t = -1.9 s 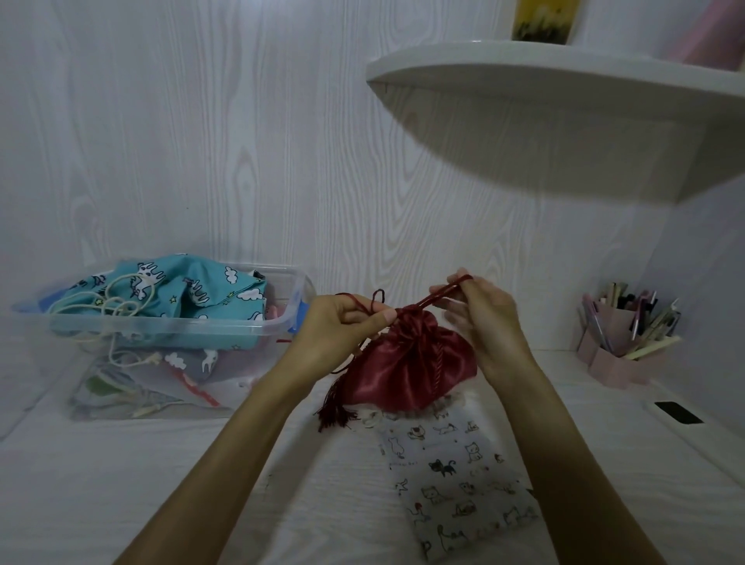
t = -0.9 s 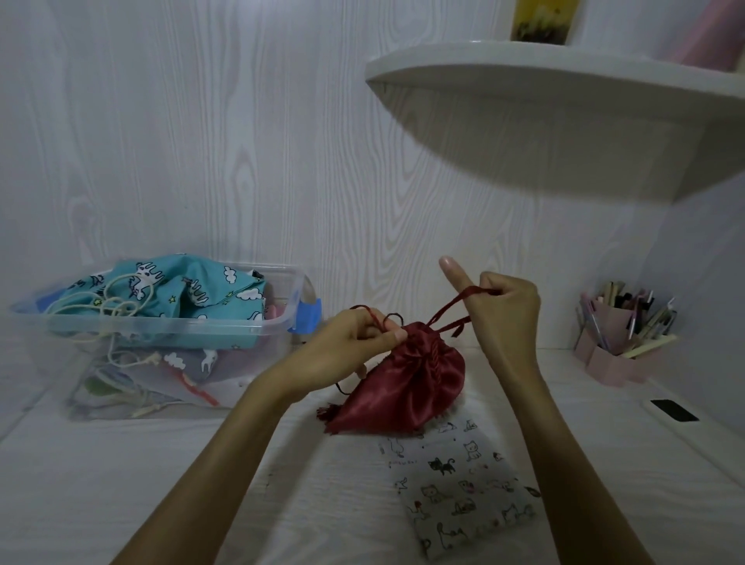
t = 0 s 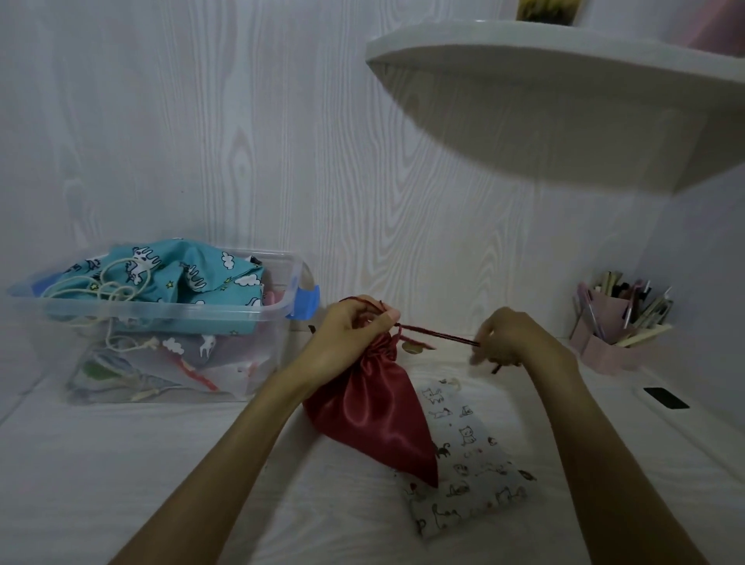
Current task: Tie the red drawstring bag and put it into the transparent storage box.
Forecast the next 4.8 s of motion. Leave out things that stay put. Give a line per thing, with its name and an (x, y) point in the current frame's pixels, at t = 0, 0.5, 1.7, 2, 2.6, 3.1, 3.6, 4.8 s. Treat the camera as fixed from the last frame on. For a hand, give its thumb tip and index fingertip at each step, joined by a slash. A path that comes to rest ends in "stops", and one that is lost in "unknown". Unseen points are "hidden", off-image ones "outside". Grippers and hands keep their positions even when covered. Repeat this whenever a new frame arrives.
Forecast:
red satin drawstring bag: (375, 408) (376, 399) (372, 396) (392, 398) (398, 381) (389, 449) (401, 472) (408, 398)
left hand: (400, 308)/(400, 317) (401, 301)/(402, 308) (369, 289)/(380, 303) (369, 296)/(377, 309) (362, 271)/(383, 282) (418, 377)/(427, 399) (462, 399)/(439, 445) (407, 326)/(413, 335)
right hand: (467, 366)/(477, 349) (398, 337)/(388, 336) (413, 308)/(403, 321) (446, 328)/(445, 348) (452, 327)/(446, 349) (446, 338)/(458, 366) (394, 312)/(404, 342) (428, 323)/(421, 341)

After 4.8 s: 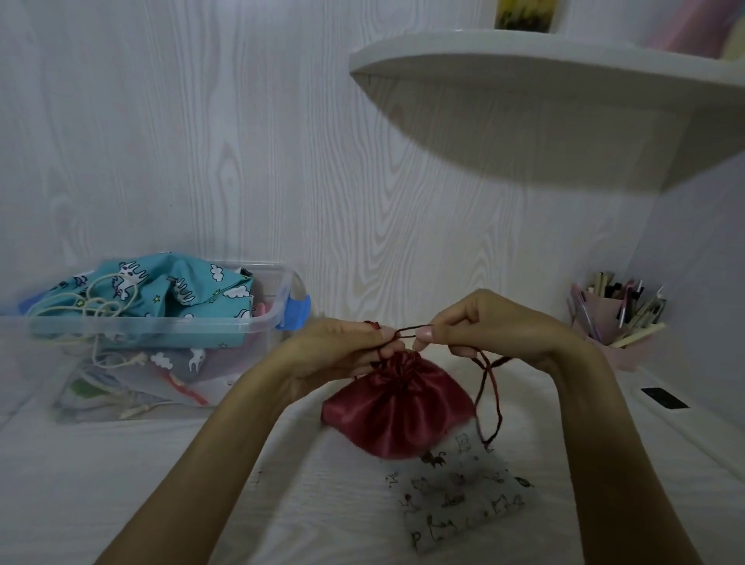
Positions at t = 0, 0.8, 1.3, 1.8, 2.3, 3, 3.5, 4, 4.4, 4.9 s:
red satin drawstring bag: (399, 407) (392, 404) (391, 407) (384, 404) (385, 405) (396, 400) (370, 388) (365, 414) (326, 389) (187, 192)
left hand: (396, 333)/(403, 342) (398, 353)/(405, 337) (392, 324)/(394, 310) (382, 310)/(381, 301) (389, 312)/(385, 302) (389, 326)/(381, 325) (359, 306)/(356, 309) (375, 343)/(372, 348) (337, 362)/(346, 321) (171, 140)/(179, 129)
right hand: (416, 329)/(409, 347) (402, 352)/(386, 349) (390, 333)/(388, 345) (385, 316)/(381, 322) (396, 313)/(377, 315) (435, 326)/(439, 343) (412, 313)/(410, 322) (391, 404)/(351, 353) (337, 332)/(326, 316) (213, 193)/(223, 193)

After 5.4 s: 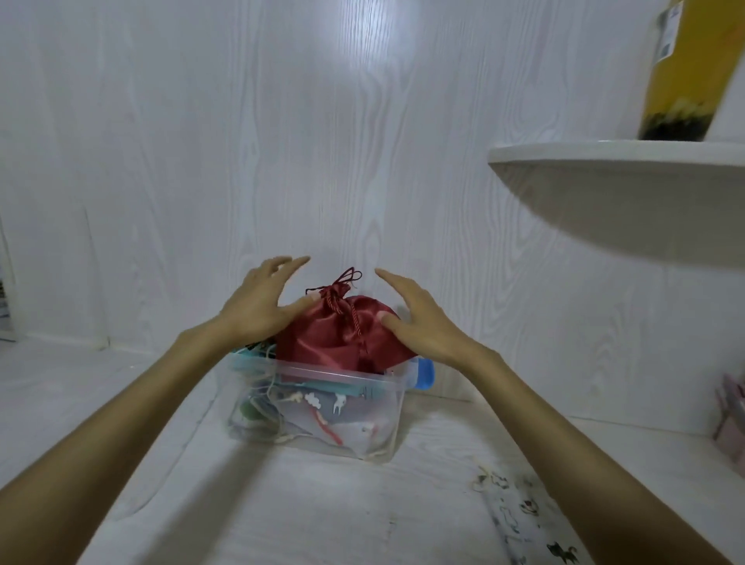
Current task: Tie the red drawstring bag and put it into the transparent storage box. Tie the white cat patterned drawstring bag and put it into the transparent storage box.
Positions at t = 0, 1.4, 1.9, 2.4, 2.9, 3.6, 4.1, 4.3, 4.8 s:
white cat patterned drawstring bag: (530, 522) outside outside outside outside outside outside outside outside
left hand: (323, 295)/(307, 255) (496, 478)/(468, 497) (479, 473)/(488, 474) (457, 463)/(461, 461) (418, 445)/(412, 451) (481, 470)/(473, 491) (497, 437)/(514, 447) (483, 424)/(504, 426) (552, 556)/outside
right hand: (376, 311)/(376, 265) (537, 477)/(540, 454) (548, 489)/(537, 469) (573, 486)/(560, 467) (645, 496)/(640, 495) (574, 492)/(543, 472) (547, 494)/(532, 505) (534, 500)/(533, 518) (544, 457)/(564, 505)

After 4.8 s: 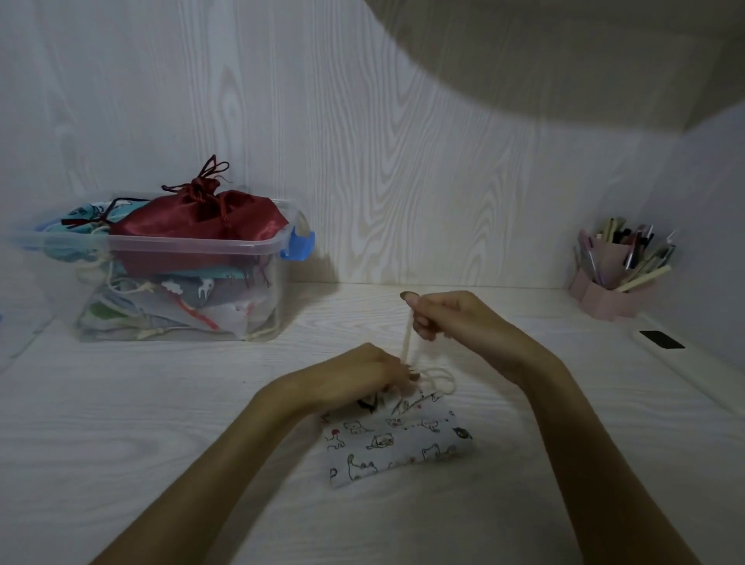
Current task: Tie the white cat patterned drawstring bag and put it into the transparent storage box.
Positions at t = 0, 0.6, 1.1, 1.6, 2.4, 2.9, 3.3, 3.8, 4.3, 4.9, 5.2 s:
white cat patterned drawstring bag: (393, 433) (405, 432) (404, 415) (401, 422) (411, 405) (408, 411) (395, 378) (379, 373) (382, 361) (415, 399) (415, 394)
left hand: (412, 379)/(396, 396) (388, 332)/(398, 352) (384, 332)/(390, 320) (381, 329)/(381, 315) (392, 318)/(397, 310) (385, 303)/(387, 314) (348, 289)/(354, 302) (345, 250)/(366, 249) (379, 292)/(392, 297) (420, 360)/(425, 385) (412, 351)/(423, 369)
right hand: (404, 295)/(419, 332) (411, 318)/(425, 353) (407, 322)/(389, 301) (389, 335)/(377, 347) (408, 303)/(387, 322) (418, 284)/(417, 315) (427, 299)/(455, 323) (403, 313)/(436, 337) (429, 267)/(442, 311) (391, 297)/(382, 329) (399, 334)/(393, 323)

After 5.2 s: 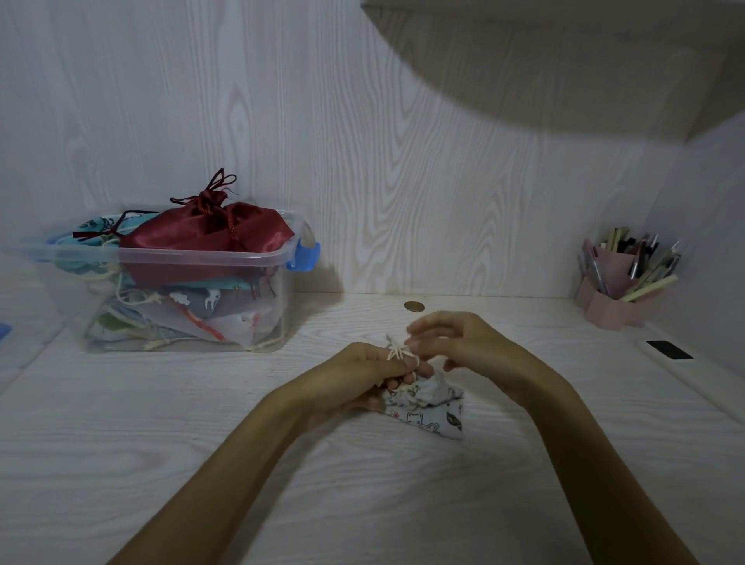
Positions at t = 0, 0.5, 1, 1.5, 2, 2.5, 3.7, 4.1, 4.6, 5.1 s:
white cat patterned drawstring bag: (421, 405) (423, 402) (417, 399) (411, 395) (401, 393) (405, 398) (401, 397) (407, 397) (351, 332) (182, 173)
left hand: (418, 362)/(429, 380) (403, 344)/(423, 353) (398, 346)/(413, 354) (399, 333)/(406, 329) (395, 348)/(395, 341) (388, 330)/(387, 320) (366, 339)/(364, 346) (363, 337)/(361, 348) (318, 285)/(333, 275) (149, 109)/(155, 115)
right hand: (404, 344)/(398, 334) (432, 312)/(430, 313) (410, 344)/(413, 350) (404, 345)/(405, 351) (398, 339)/(381, 336) (397, 335)/(389, 339) (411, 344)/(406, 349) (413, 334)/(410, 334) (349, 282)/(341, 261) (183, 104)/(187, 102)

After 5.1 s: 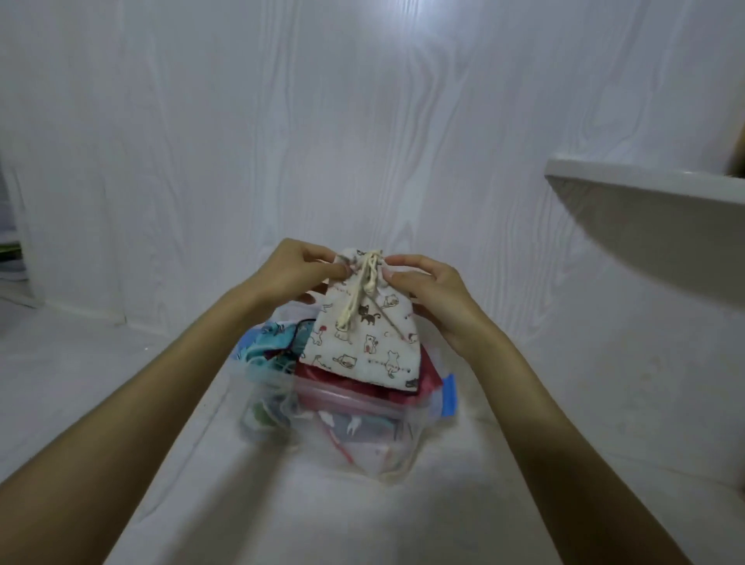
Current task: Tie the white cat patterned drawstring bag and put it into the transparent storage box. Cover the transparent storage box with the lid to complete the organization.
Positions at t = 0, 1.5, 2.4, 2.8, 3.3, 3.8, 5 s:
white cat patterned drawstring bag: (367, 328) (318, 342) (327, 341) stops
transparent lid with blue handle: (163, 448) (163, 448) (147, 417) (57, 316) (242, 294) (347, 375) (343, 385)
left hand: (350, 268)/(353, 271) (296, 337)/(310, 321) (17, 443)/(2, 459) outside (155, 250)/(123, 253) (270, 317)/(266, 299) (258, 317)/(243, 339)
right hand: (380, 270)/(379, 262) (347, 336)/(345, 315) (38, 543)/(98, 419) (74, 294)/(57, 281) (321, 218)/(321, 201) (440, 352)/(445, 350) (425, 359)/(440, 390)

